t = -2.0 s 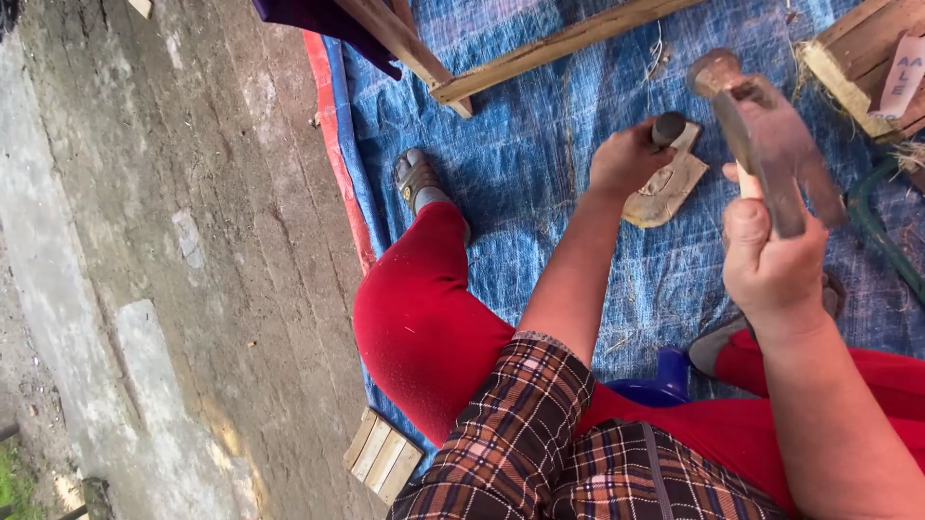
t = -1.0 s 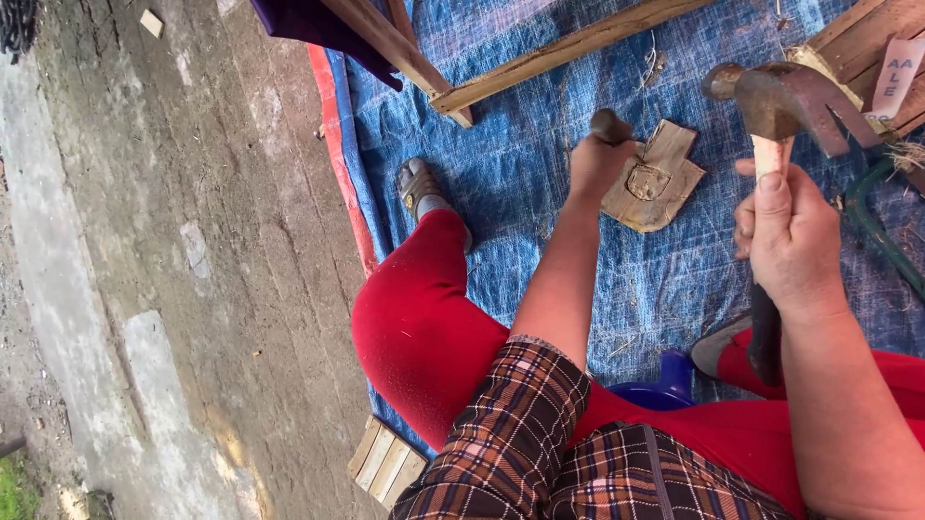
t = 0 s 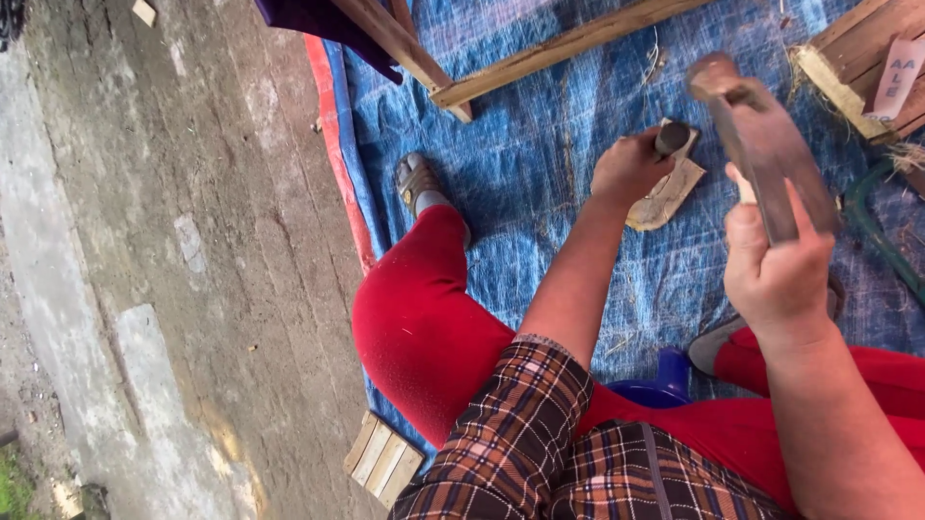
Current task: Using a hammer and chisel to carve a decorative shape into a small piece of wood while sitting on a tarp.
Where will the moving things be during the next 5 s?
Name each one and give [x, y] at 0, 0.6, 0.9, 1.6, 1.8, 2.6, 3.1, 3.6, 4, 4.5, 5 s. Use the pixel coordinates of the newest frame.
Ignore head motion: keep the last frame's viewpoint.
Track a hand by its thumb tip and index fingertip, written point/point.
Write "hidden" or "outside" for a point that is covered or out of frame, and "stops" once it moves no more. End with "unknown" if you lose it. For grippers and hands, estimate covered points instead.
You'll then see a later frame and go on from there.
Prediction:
claw hammer: [752, 176] [709, 178] [743, 178] [717, 169] [745, 176] [734, 181] [739, 189] [760, 186] [755, 183] [737, 181] [713, 182]
left hand: [667, 162]/[669, 138] [668, 160]/[660, 151] [667, 161]/[664, 136] [668, 159]/[662, 137] [670, 157]/[667, 136] [669, 163]/[664, 143] [671, 166]/[662, 152] [668, 160]/[656, 145] [666, 161]/[655, 149] stops
right hand: [748, 208]/[735, 170] [705, 197]/[715, 189] [735, 205]/[733, 172] [713, 195]/[727, 177] [736, 205]/[753, 173] [734, 209]/[738, 193] [739, 214]/[729, 193] [751, 212]/[737, 180] [751, 204]/[733, 185] [724, 214]/[719, 191] [712, 200]/[718, 197]

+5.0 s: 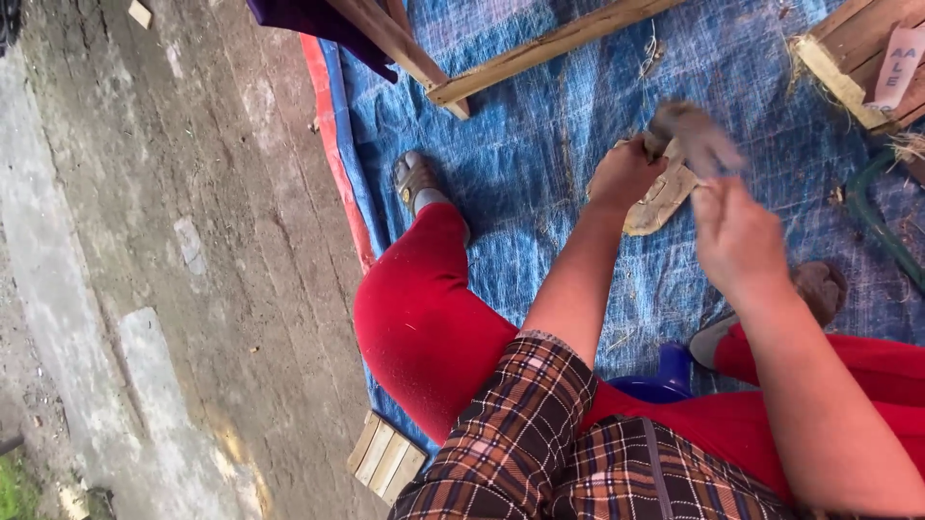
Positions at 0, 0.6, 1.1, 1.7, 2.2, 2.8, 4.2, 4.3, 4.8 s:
claw hammer: [707, 176] [706, 173] [769, 153] [755, 159] [746, 171] [747, 203] [698, 187] [704, 180] [735, 169]
dark-handled chisel: [653, 144] [656, 151] [653, 126] [644, 141] [649, 152] [652, 159] [644, 157] [644, 148] [638, 150]
right hand: [706, 194]/[713, 191] [710, 196]/[711, 205] [768, 168]/[742, 190] [752, 175]/[729, 191] [745, 193]/[718, 200] [736, 226]/[724, 214] [697, 203]/[703, 218] [710, 198]/[698, 219] [739, 183]/[713, 207]

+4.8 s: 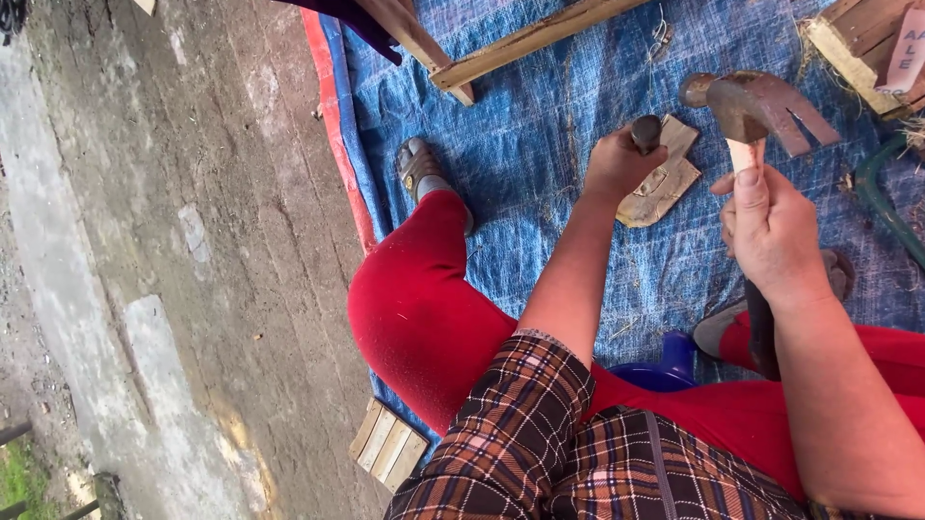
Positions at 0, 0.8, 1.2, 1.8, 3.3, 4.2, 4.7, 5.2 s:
claw hammer: [744, 156] [745, 155] [744, 157] [699, 177] [760, 157] [760, 168] [719, 174] [735, 173]
dark-handled chisel: [645, 139] [650, 143] [653, 144] [649, 150] [622, 136] [645, 139] [660, 147] [663, 140]
left hand: [662, 155]/[653, 134] [659, 161]/[658, 132] [663, 163]/[659, 131] [662, 170]/[658, 147] [643, 154]/[643, 133] [659, 159]/[658, 137] [666, 168]/[669, 141] [671, 163]/[671, 134]
right hand: [748, 170]/[721, 196] [748, 168]/[720, 197] [746, 171]/[718, 196] [703, 201]/[713, 196] [759, 171]/[733, 196] [758, 190]/[730, 200] [723, 209]/[727, 195] [735, 203]/[722, 199]

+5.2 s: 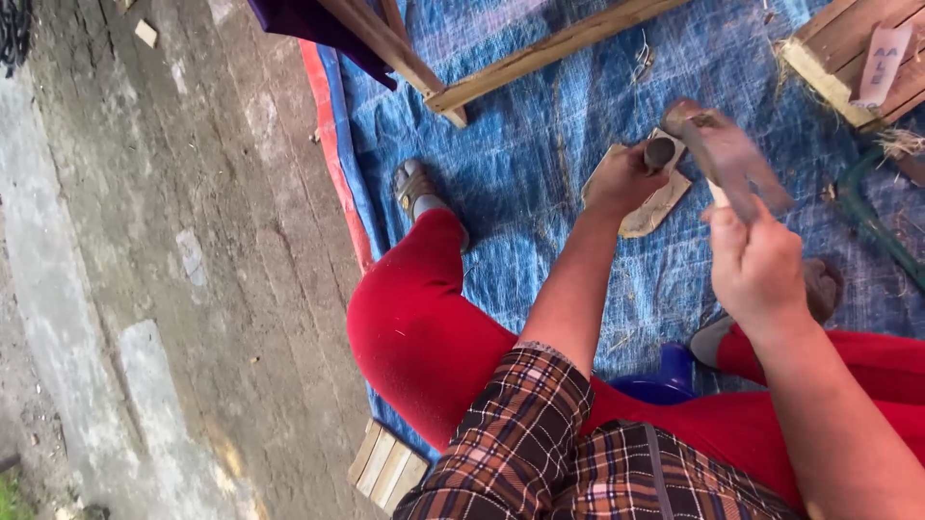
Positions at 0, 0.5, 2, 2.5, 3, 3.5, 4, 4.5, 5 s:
claw hammer: [724, 188] [725, 177] [694, 183] [724, 180] [707, 181] [712, 183] [712, 190] [766, 329] [771, 340]
dark-handled chisel: [655, 156] [647, 157] [653, 157] [661, 158] [662, 159] [660, 159] [629, 184] stops
left hand: [663, 178]/[662, 150] [659, 175]/[652, 153] [673, 175]/[661, 156] [669, 175]/[663, 150] [670, 173]/[661, 159] [663, 177]/[658, 163] [658, 204]/[738, 180] [523, 205]/[552, 182] [605, 197]/[623, 183]
right hand: [726, 217]/[713, 212] [725, 196]/[711, 216] [697, 206]/[701, 211] [721, 204]/[724, 207] [710, 207]/[717, 214] [710, 206]/[718, 215] [718, 213]/[716, 229] [736, 221]/[728, 215] [726, 209]/[718, 221]

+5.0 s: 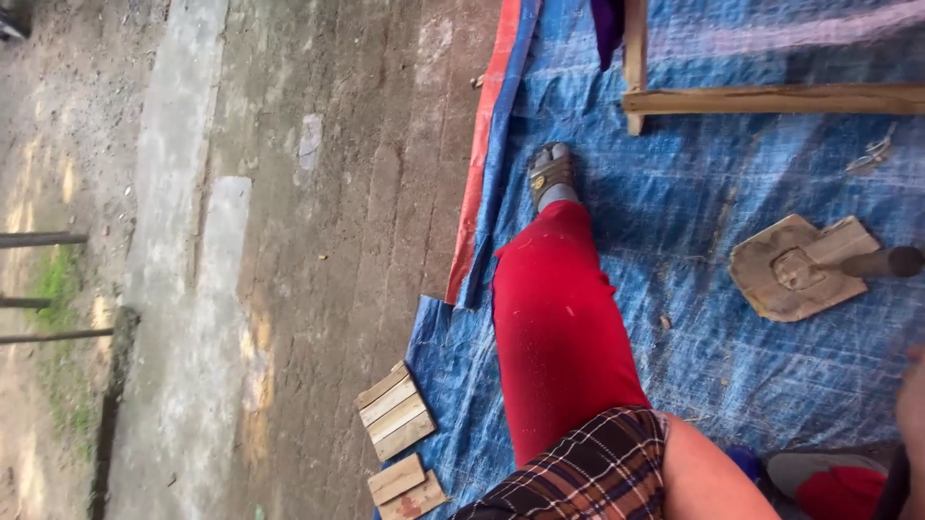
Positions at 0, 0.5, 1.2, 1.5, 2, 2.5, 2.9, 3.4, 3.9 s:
claw hammer: [896, 484] [888, 478] outside outside outside outside outside outside outside
dark-handled chisel: [867, 264] [867, 264] [865, 233] [862, 234] [875, 242] [873, 242] [881, 240] [883, 238] [725, 199]
left hand: [875, 264]/[911, 257] outside [872, 260]/[893, 226] [867, 261]/[882, 221] [873, 267]/[893, 229] [867, 268]/[890, 226] [872, 262]/[895, 238] [877, 263]/[895, 233] [738, 194]/[726, 195]
right hand: [915, 327]/[891, 334] outside/[903, 336] outside outside outside outside outside outside/[921, 337] outside

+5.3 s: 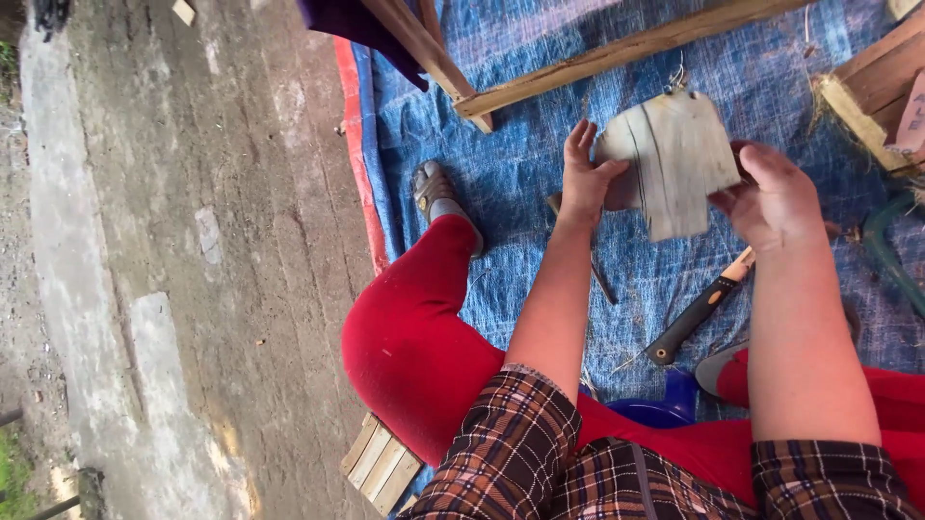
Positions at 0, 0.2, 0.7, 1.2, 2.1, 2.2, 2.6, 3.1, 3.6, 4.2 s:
dark-handled chisel: [597, 267] [597, 267] [597, 267] [597, 267] [597, 267] [597, 267] [597, 267] [597, 267] [597, 267] [758, 185]
carved flat wooden piece: [668, 159] [669, 189] [753, 311] [847, 414] [765, 478] [760, 466] [815, 458] [702, 230] [691, 221] [691, 221]
left hand: [621, 168]/[587, 121] [617, 162]/[603, 121] [661, 218]/[632, 130] [565, 214]/[656, 191] [616, 223]/[625, 209] [627, 233]/[629, 214] [662, 247]/[658, 235] [605, 130]/[572, 70] [563, 117]/[549, 69] [591, 171]/[584, 125]
right hand: [750, 155]/[737, 145] [730, 182]/[713, 150] [797, 232]/[819, 167] [798, 266]/[841, 253] [924, 309]/[814, 222] [852, 284]/[779, 230] [864, 287]/[800, 223] [747, 216]/[745, 210] [620, 254]/[650, 256] [726, 226]/[731, 224]

